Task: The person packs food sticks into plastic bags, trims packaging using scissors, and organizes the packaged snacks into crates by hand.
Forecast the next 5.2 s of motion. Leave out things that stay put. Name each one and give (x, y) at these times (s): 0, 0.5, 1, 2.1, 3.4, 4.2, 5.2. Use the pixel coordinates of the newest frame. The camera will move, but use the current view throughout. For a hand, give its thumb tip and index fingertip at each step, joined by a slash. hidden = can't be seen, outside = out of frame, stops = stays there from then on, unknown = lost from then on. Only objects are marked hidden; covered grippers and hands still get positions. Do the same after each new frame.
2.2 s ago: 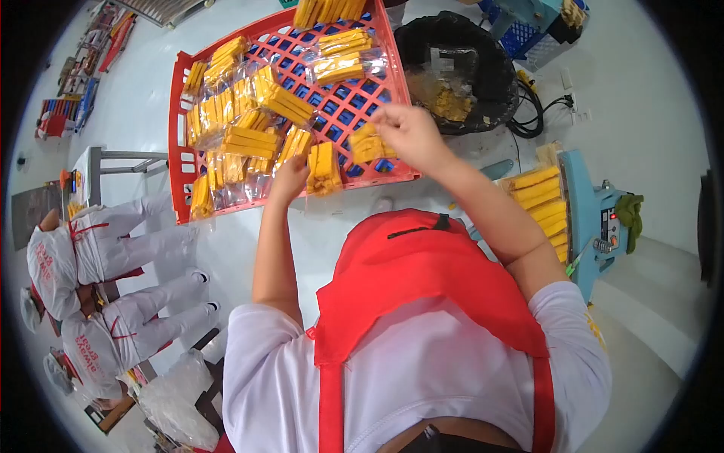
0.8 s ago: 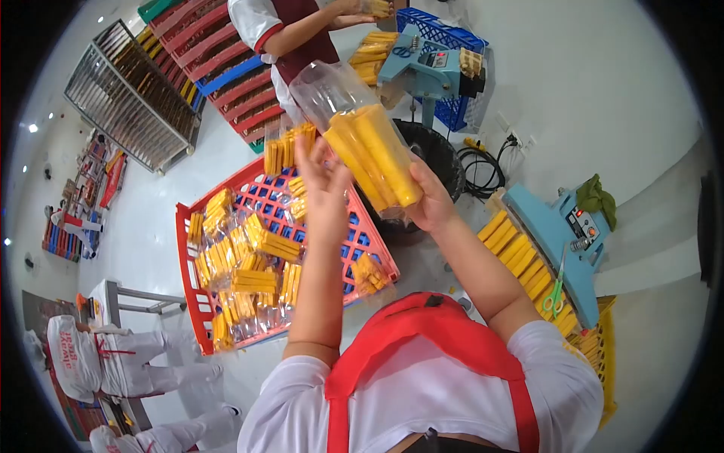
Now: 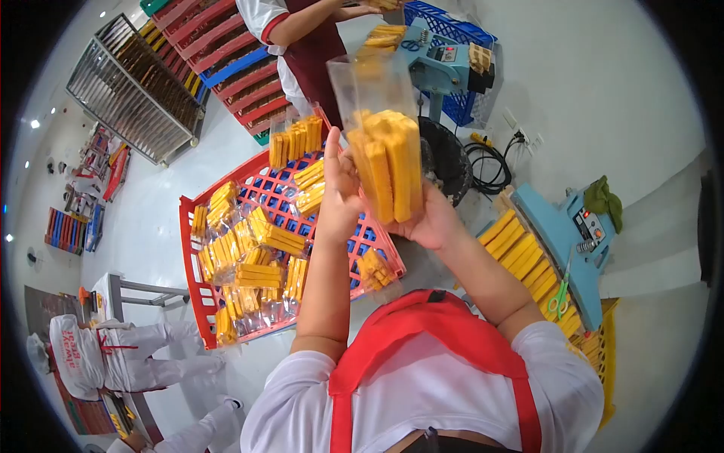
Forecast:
clear bag of yellow food sticks: (386, 162) (415, 210) (398, 176) (396, 222) (414, 232) (398, 232) (415, 256)
left hand: (366, 191)/(333, 126) (425, 247)/(352, 174) (376, 173)/(379, 145) (400, 222)/(368, 163) (381, 265)/(360, 186) (354, 265)/(341, 191) (366, 285)/(366, 196)
right hand: (420, 169)/(382, 174) (421, 172)/(390, 163) (429, 200)/(393, 191) (398, 221)/(406, 167) (497, 248)/(485, 223) (519, 248)/(518, 228) (488, 283)/(486, 260)

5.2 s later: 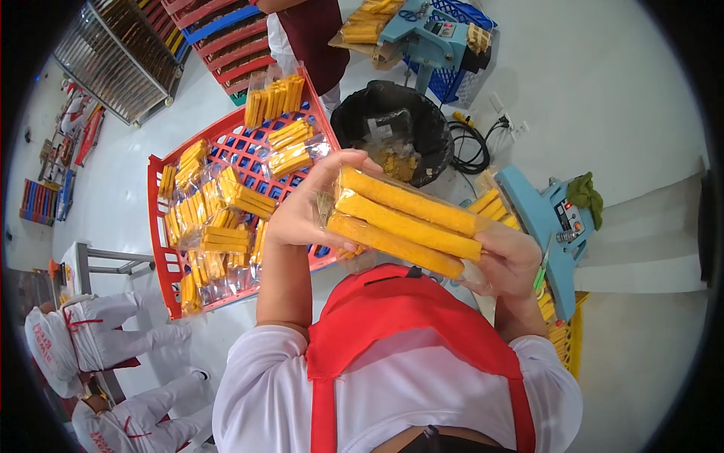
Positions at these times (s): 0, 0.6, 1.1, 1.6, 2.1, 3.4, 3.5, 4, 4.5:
clear bag of yellow food sticks: (405, 222) (394, 173) (389, 153) (379, 164) (416, 166) (304, 188) (292, 215) (320, 247) (322, 245)
left hand: (349, 251)/(357, 150) (351, 146)/(364, 130) (331, 159)/(362, 147) (324, 155)/(343, 143) (420, 203)/(406, 131) (309, 214)/(299, 178) (303, 235)/(291, 203) (319, 261)/(302, 242) (304, 265)/(302, 244)
right hand: (482, 259)/(483, 233) (482, 175)/(469, 150) (467, 114)/(451, 109) (450, 193)/(425, 164) (452, 136)/(434, 134) (323, 211)/(302, 176) (305, 234)/(288, 196) (328, 231)/(316, 230) (367, 186)/(367, 180)

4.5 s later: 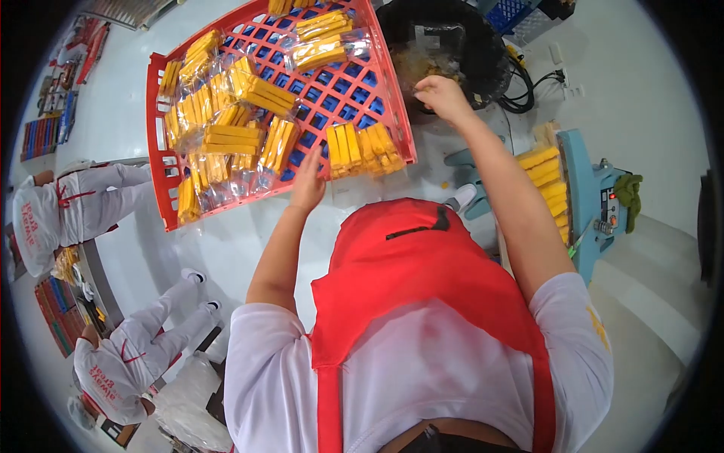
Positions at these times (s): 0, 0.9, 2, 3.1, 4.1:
clear bag of yellow food sticks: (278, 145) (292, 112) (399, 99) (428, 94) (452, 126)
left hand: (322, 176)/(323, 151) (278, 126)/(280, 108) (459, 131)/(386, 36) (462, 164)/(404, 42) (416, 68)/(473, 64)
right hand: (416, 98)/(416, 90) (413, 89)/(413, 73) (436, 43)/(390, 31) (450, 147)/(466, 41) (440, 35)/(415, 6)

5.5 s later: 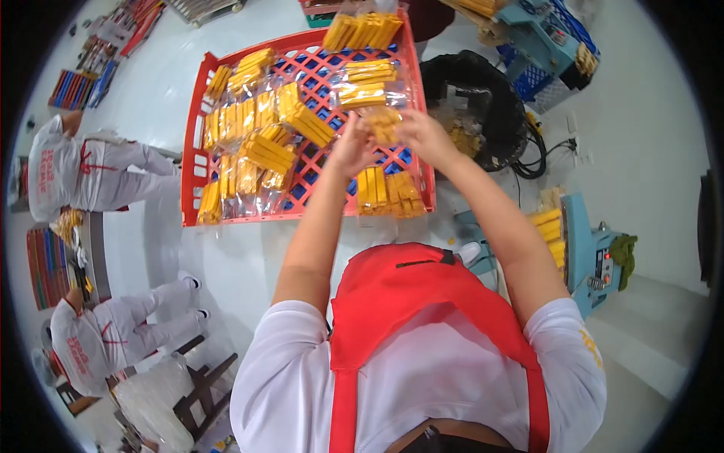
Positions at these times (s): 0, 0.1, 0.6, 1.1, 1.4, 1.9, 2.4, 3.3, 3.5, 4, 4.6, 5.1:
clear bag of yellow food sticks: (382, 127) (396, 144) (408, 164) (408, 164) (408, 164) (408, 164) (408, 164) (408, 164) (408, 164) (408, 164) hidden hidden
clear bag of yellow food sticks: (311, 126) (311, 126) (311, 126) (311, 126) (315, 125) (394, 96) (476, 144) (472, 161) (476, 150) (497, 108) (562, 234) (582, 170)
left hand: (352, 111)/(382, 115) (369, 120)/(396, 126) (394, 156)/(397, 166) (311, 123)/(304, 124) (315, 119)/(291, 124) (375, 115)/(376, 80) (492, 187)/(404, 87) (483, 197)/(430, 97) (488, 211)/(422, 73) (479, 139)/(446, 69) (503, 213)/(543, 168) (515, 128)/(546, 132)
right hand: (398, 134)/(399, 133) (407, 158)/(406, 158) (423, 207)/(429, 201) (459, 202)/(460, 199) (484, 215)/(485, 210) (468, 121)/(428, 128) (485, 120)/(442, 93) (489, 128)/(445, 120) (501, 143)/(461, 127) (489, 160)/(494, 138) (598, 233)/(607, 227) (602, 177)/(589, 188)

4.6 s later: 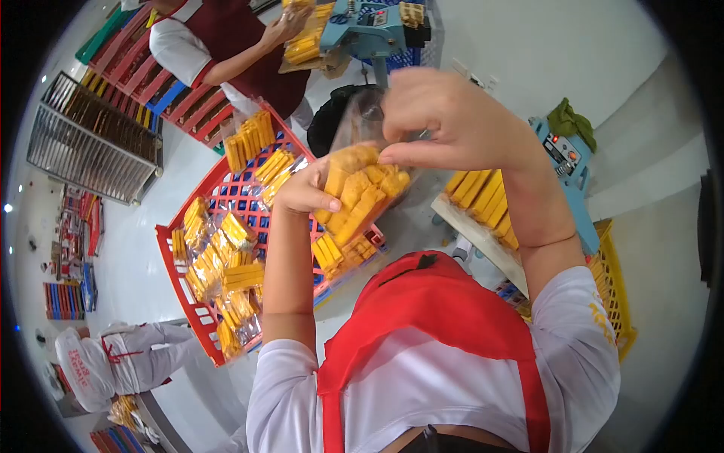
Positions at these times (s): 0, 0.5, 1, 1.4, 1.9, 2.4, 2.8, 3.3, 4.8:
clear bag of yellow food sticks: (362, 190) (389, 120) (389, 116) (383, 115) (367, 117) (353, 120) (360, 121) (340, 123) (301, 111)
green-handled scissors: (547, 217) (547, 217) (550, 208) (546, 211) (484, 156) (430, 137) (427, 140) (442, 142) (532, 217)
left hand: (339, 211)/(372, 147) (336, 140)/(370, 115) (346, 112)/(364, 99) (347, 105)/(364, 96) (334, 111)/(351, 97) (315, 111)/(333, 100) (323, 111)/(344, 100) (306, 118)/(324, 106) (281, 110)/(294, 97)
right hand: (393, 158)/(413, 141) (420, 102)/(423, 119) (552, 216)/(555, 198) (546, 229)/(551, 208) (509, 181)/(496, 138) (460, 161)/(446, 130) (457, 168)/(442, 135) (471, 173)/(454, 142) (537, 236)/(534, 213)

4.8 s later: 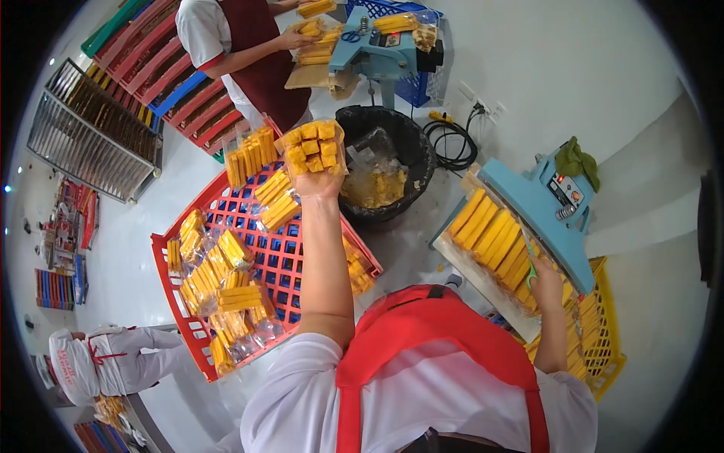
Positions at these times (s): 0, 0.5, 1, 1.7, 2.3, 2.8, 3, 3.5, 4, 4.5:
clear bag of yellow food sticks: (311, 148) (404, 221) (371, 225) (348, 166) (352, 207) (306, 227) (273, 252) (307, 259) (304, 260) hidden
clear bag of yellow food sticks: (240, 298) (240, 298) (240, 298) (240, 298) (240, 298) (240, 298) (240, 298) (240, 298) (242, 297) (252, 248)
left hand: (289, 142)/(303, 129) (385, 183)/(423, 189) (369, 207)/(368, 195) (333, 180)/(313, 150) (321, 194)/(349, 180) (276, 227)/(303, 204) (256, 258)/(271, 236) (311, 264)/(307, 252) (214, 298)/(206, 319) (193, 263)/(194, 246)
right hand: (535, 280)/(535, 257) (439, 239)/(432, 181) (367, 201)/(361, 197) (383, 180)/(368, 168) (318, 180)/(319, 193) (307, 151)/(312, 142) (268, 209)/(267, 217) (332, 270)/(333, 269) (338, 281)/(337, 274) (289, 222)/(285, 242)

